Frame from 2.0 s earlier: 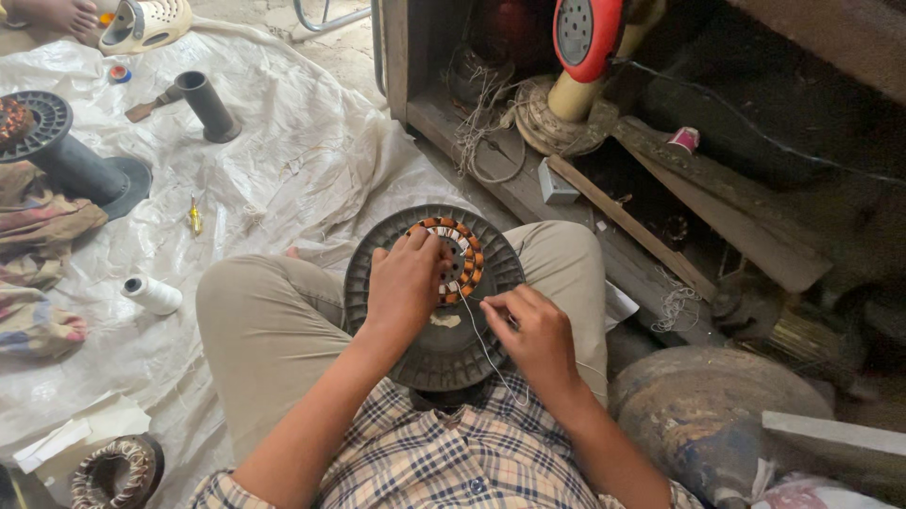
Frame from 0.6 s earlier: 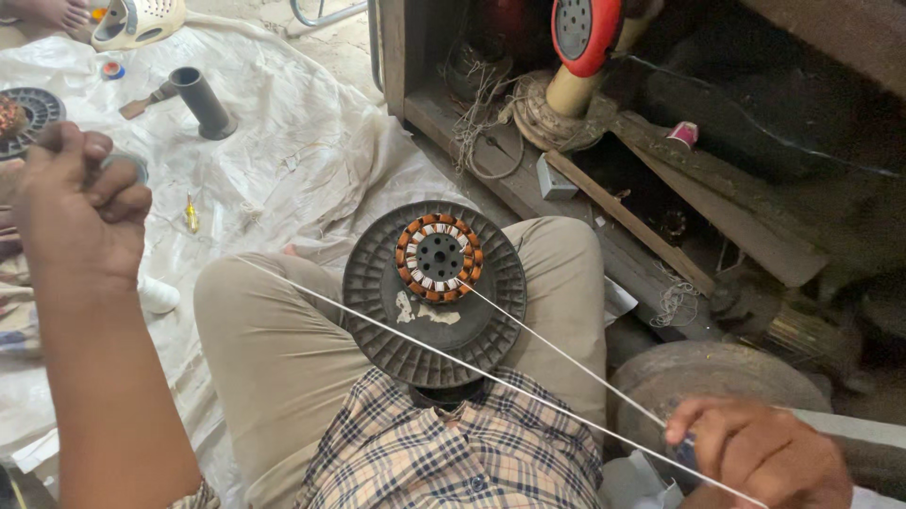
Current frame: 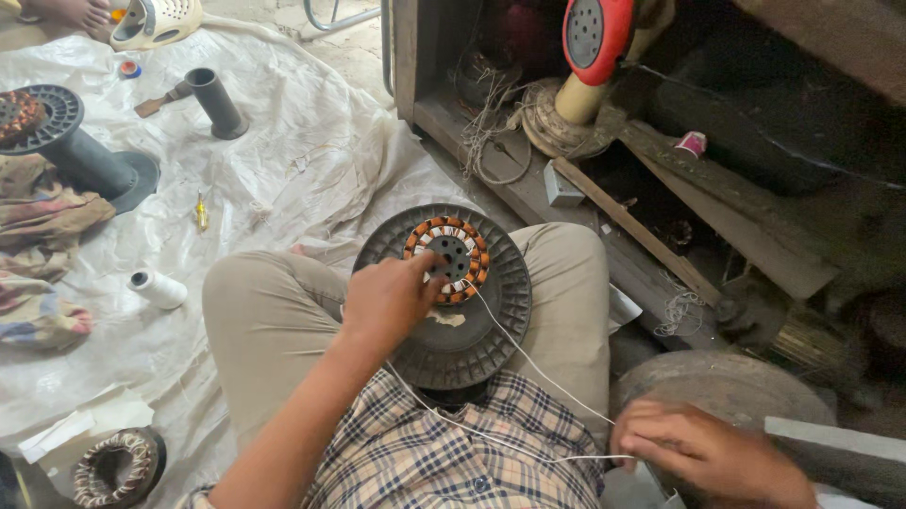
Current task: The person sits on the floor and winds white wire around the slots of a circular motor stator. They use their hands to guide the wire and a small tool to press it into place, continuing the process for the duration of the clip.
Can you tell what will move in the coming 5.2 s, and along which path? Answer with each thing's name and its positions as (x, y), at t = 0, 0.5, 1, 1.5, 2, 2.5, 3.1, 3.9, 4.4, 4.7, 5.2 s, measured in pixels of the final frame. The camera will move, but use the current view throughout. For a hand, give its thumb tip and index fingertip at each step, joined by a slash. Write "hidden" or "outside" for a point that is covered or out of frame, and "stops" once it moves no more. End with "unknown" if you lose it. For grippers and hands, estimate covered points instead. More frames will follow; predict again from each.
white binding thread: (545, 376) (522, 354) (479, 311) (478, 309) (477, 315) stops
left hand: (445, 282)/(439, 266) (452, 292)/(451, 285) (451, 291)/(459, 280) (449, 293)/(458, 283) (451, 285)/(451, 275) stops
right hand: (628, 449)/(627, 459) (541, 360)/(544, 339) (484, 327)/(490, 321) (488, 324)/(494, 325) (485, 336)/(496, 337) stops

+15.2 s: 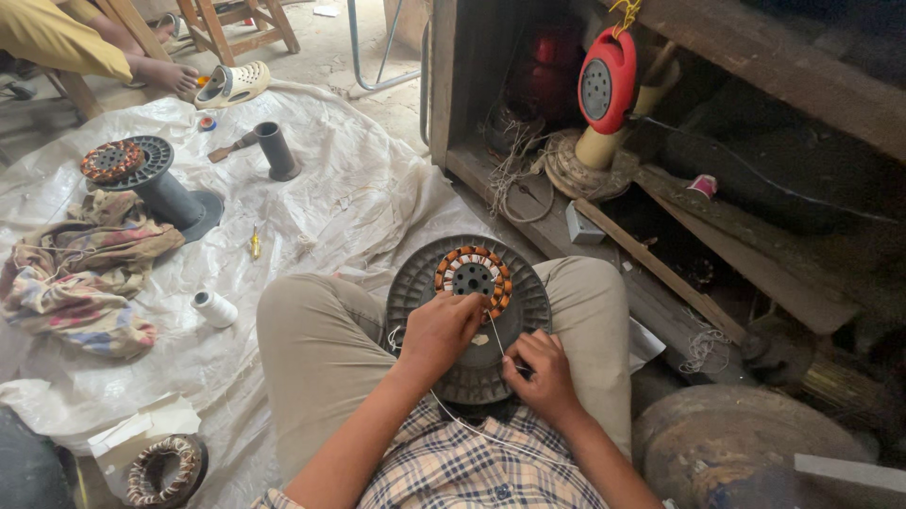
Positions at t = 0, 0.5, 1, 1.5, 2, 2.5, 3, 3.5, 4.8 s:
white binding thread: (498, 336) (498, 337) (498, 338) (498, 337) (498, 337) (499, 338) (507, 328) (518, 323) (520, 319)
right hand: (505, 360)/(516, 362) (504, 360)/(514, 363) (504, 361)/(515, 363) (504, 361)/(515, 363) (505, 362)/(516, 363) (503, 361)/(514, 363) (522, 343)/(529, 350) (537, 335)/(540, 337) (542, 330)/(544, 333)

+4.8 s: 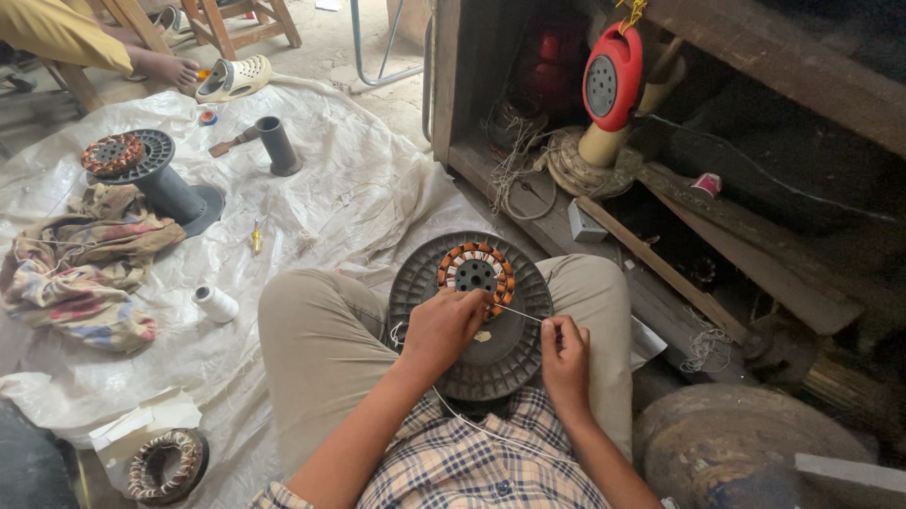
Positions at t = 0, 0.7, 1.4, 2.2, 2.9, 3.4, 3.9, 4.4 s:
white binding thread: (522, 314) (538, 354) (507, 323) (503, 316) (539, 360) (530, 346) stops
left hand: (485, 307)/(483, 302) (483, 325)/(486, 306) (611, 363)/(641, 344) (575, 373)/(563, 359) (523, 328)/(508, 336) (503, 313)/(489, 330) (493, 299)/(480, 321) (498, 297)/(494, 303)
right hand: (544, 324)/(545, 328) (576, 405)/(575, 370) (576, 390)/(587, 343) (573, 377)/(556, 365) (555, 375)/(546, 395) (564, 370)/(563, 369) (558, 378)/(560, 385) (573, 369)/(572, 373)

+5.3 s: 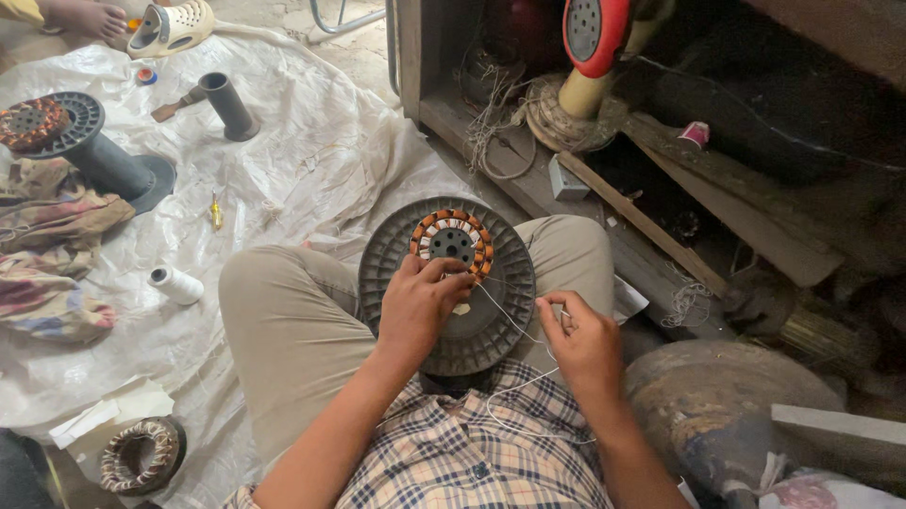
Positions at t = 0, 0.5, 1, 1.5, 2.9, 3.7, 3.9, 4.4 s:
white binding thread: (515, 324) (514, 322) (511, 320) (504, 314) (497, 203) (551, 362) (547, 352) (530, 344)
thin copper wire needle: (507, 288) (499, 279) (504, 283) (498, 289) (395, 111) hidden hidden hidden
left hand: (466, 295)/(471, 277) (465, 294)/(471, 278) (470, 295)/(465, 265) (470, 295)/(464, 263) (250, 147)/(285, 150) outside/(12, 121) (7, 107)/(20, 114) (447, 196)/(441, 187)
right hand: (540, 303)/(549, 302) (535, 306)/(541, 307) (536, 310)/(543, 305) (526, 316)/(532, 312) (509, 314)/(528, 267) (761, 481)/(723, 461) (700, 432)/(651, 412) (623, 393)/(621, 397)

